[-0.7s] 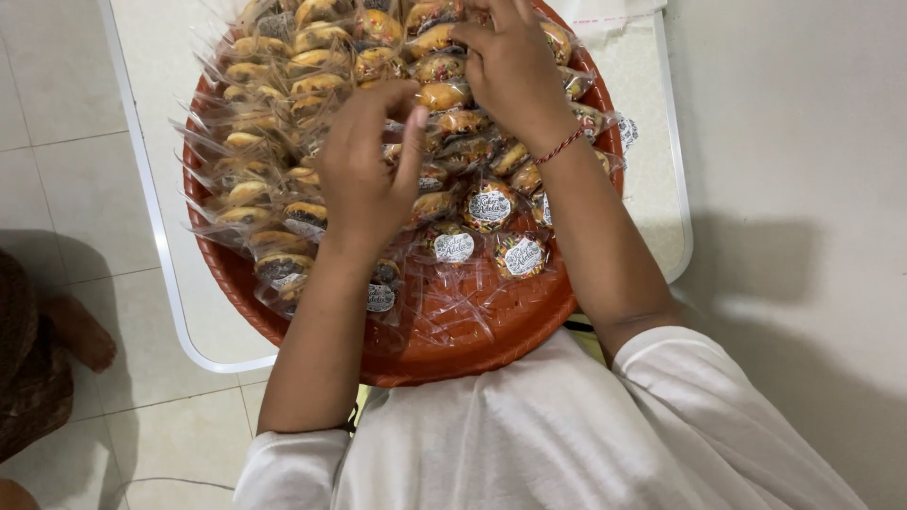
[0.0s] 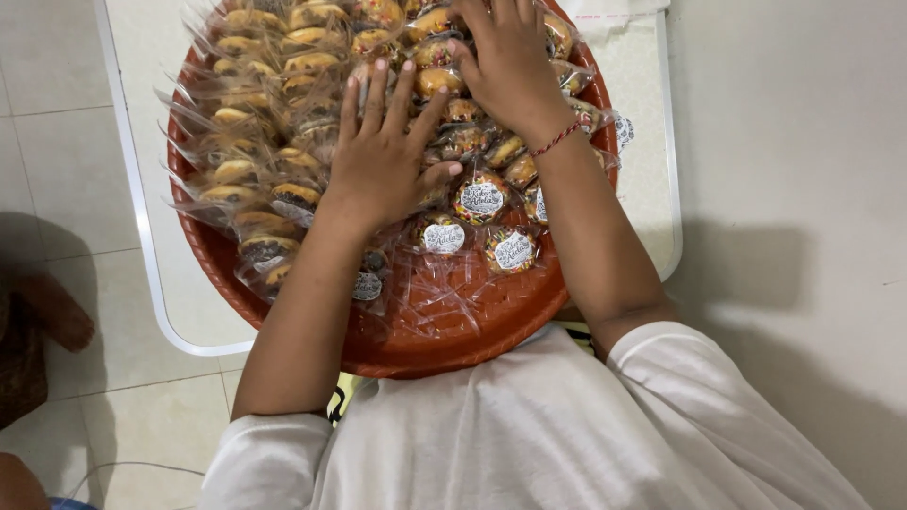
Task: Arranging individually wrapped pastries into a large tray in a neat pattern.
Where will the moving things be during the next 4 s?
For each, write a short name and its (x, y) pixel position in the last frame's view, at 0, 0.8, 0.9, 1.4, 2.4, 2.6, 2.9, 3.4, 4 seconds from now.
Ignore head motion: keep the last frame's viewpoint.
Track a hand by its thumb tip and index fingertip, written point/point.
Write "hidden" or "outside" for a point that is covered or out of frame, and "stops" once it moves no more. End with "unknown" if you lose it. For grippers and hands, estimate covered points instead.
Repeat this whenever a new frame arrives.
plastic-wrapped golden pastry: (435, 23) (435, 23) (435, 23) (435, 20) (448, 11) (472, 34) (443, 77) (430, 90) (397, 77)
left hand: (461, 162)/(447, 87) (459, 161)/(444, 87) (459, 161)/(444, 86) (460, 161)/(446, 83) (367, 79)/(352, 33) (375, 77)/(365, 35) (454, 118)/(405, 54) (419, 113)/(409, 74) (412, 91)/(384, 51)
right hand: (455, 41)/(453, 11) (452, 40)/(449, 6) (451, 42)/(451, 5) (463, 15)/outside outside/(513, 2) outside/(520, 4) outside outside (433, 91)/(407, 41)

